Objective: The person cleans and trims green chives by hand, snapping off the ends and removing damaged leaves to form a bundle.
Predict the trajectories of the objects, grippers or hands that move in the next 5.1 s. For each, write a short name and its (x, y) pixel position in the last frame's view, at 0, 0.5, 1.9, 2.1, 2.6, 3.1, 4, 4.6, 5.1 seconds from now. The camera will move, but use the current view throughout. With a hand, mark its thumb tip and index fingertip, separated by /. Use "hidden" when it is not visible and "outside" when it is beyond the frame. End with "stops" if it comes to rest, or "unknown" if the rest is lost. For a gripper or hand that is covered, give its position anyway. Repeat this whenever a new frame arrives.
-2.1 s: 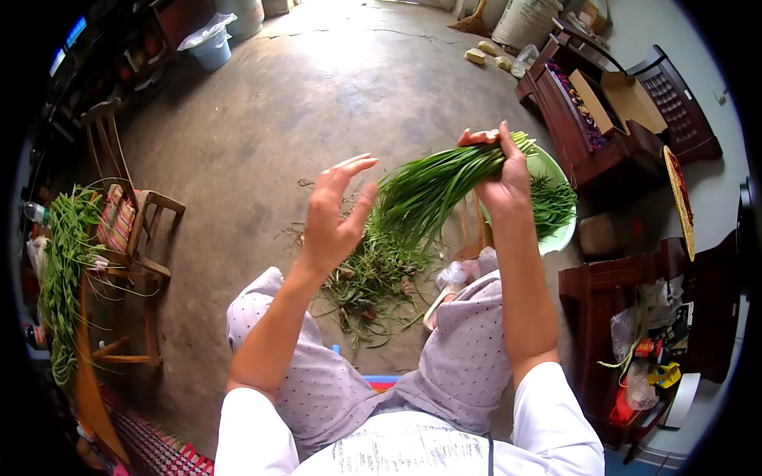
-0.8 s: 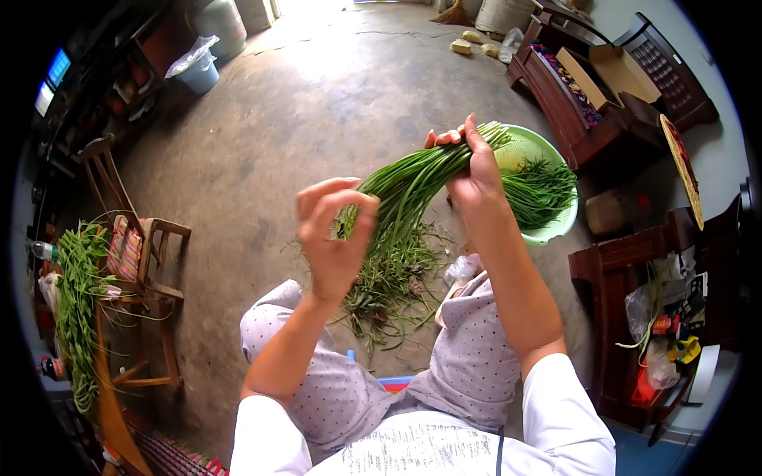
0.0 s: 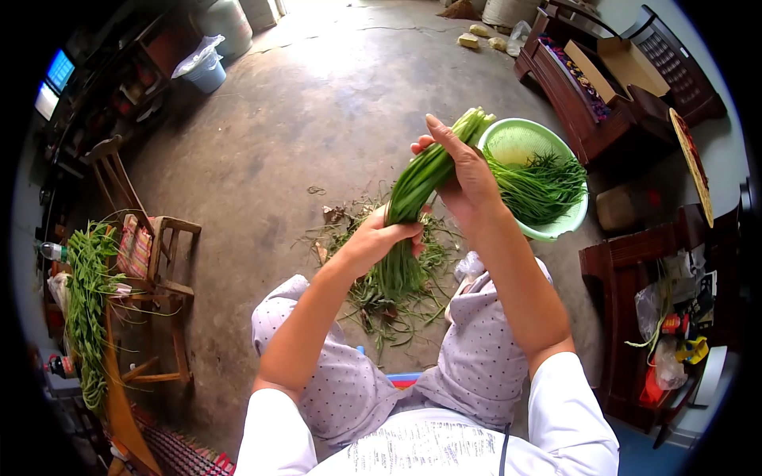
bunch of green chives: (419, 188) (408, 201) (417, 194) (415, 195) (421, 191) (418, 192) (415, 203) (430, 188) (434, 185)
left hand: (419, 227)/(426, 210) (403, 240)/(425, 237) (394, 216)/(401, 215) (383, 213)/(394, 211) (324, 191)/(323, 171) (396, 212)/(394, 204) (327, 182)/(323, 171) (358, 243)/(364, 232) (380, 249)/(377, 242)
right hand: (435, 120)/(431, 130) (436, 132)/(395, 129) (417, 137)/(413, 153) (423, 134)/(419, 150) (461, 121)/(459, 136) (436, 129)/(433, 146) (443, 128)/(446, 147) (482, 112)/(489, 130) (488, 111)/(492, 129)

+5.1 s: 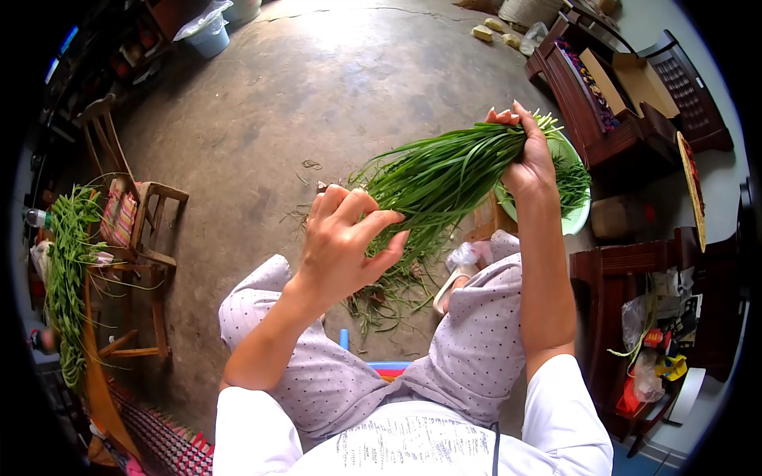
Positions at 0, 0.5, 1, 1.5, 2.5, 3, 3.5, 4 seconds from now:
left hand: (395, 232)/(394, 224) (377, 214)/(372, 218) (410, 225)/(419, 215) (417, 198)/(424, 185) (402, 238)/(403, 232) (392, 204)/(395, 192) (394, 197)/(394, 186) (394, 177)/(386, 179)

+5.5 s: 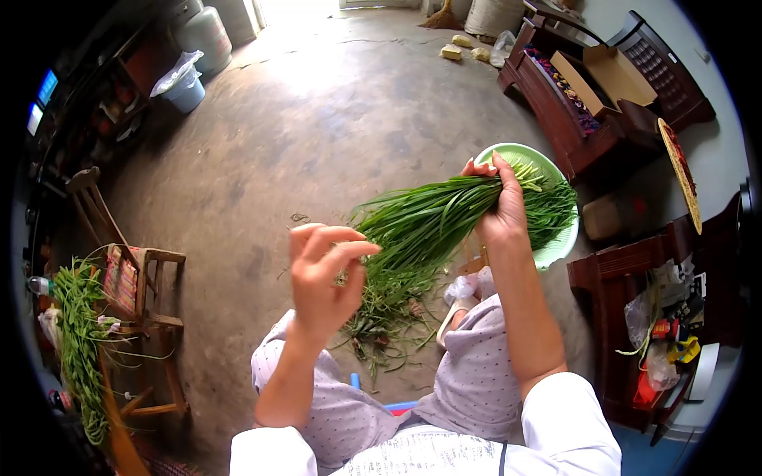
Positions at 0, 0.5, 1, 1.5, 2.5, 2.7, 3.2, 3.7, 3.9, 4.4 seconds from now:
bunch of green chives: (443, 214) (428, 227) (424, 228) (422, 229) (408, 227) (407, 228) (408, 230) (439, 224) (446, 230) (459, 254)
left hand: (350, 255)/(369, 246) (383, 245)/(387, 234) (379, 243)/(379, 233) (372, 241)/(375, 227) (368, 237)/(366, 228) (367, 236)/(366, 226) (376, 238)/(370, 233) (275, 215)/(273, 213) (286, 223)/(277, 216) (317, 252)/(316, 239)
right hand: (497, 152)/(498, 172) (475, 161)/(478, 181) (471, 161)/(474, 183) (474, 160)/(478, 180) (462, 162)/(466, 184) (459, 162)/(465, 185) (453, 165)/(458, 186) (502, 151)/(506, 172) (514, 151)/(518, 171) (529, 145)/(532, 176)

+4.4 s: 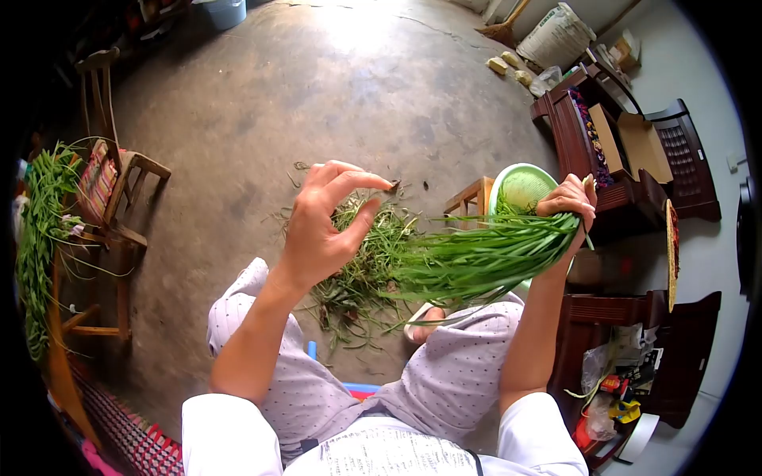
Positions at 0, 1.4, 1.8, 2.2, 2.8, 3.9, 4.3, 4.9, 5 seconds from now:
bunch of green chives: (498, 250) (512, 259) (463, 231) (461, 240) (470, 228) (486, 213) (486, 211) (479, 204) (478, 204)
left hand: (373, 200)/(379, 185) (373, 185)/(373, 180) (468, 282)/(455, 220) (456, 276)/(459, 273) (400, 196)/(462, 245) (444, 228)/(444, 227) (435, 225)/(438, 225) (431, 230)/(445, 216) (445, 241)/(461, 232)
right hand: (592, 178)/(586, 204) (593, 183)/(584, 209) (487, 173)/(480, 187) (491, 178)/(466, 176) (545, 171)/(539, 179) (546, 171)/(540, 179) (546, 171)/(540, 178) (553, 174)/(544, 181) (552, 174)/(542, 180)

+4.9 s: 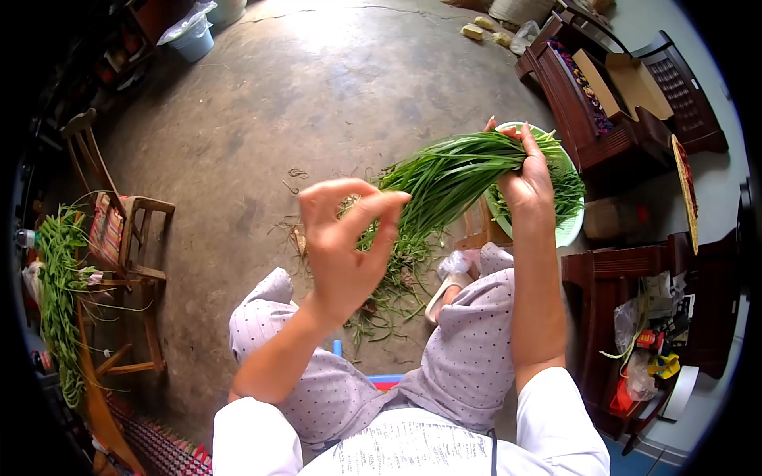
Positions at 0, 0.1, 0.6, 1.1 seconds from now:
left hand: (387, 210)/(394, 193) (407, 218)/(417, 206) (422, 210)/(423, 201) (423, 212)/(423, 209)

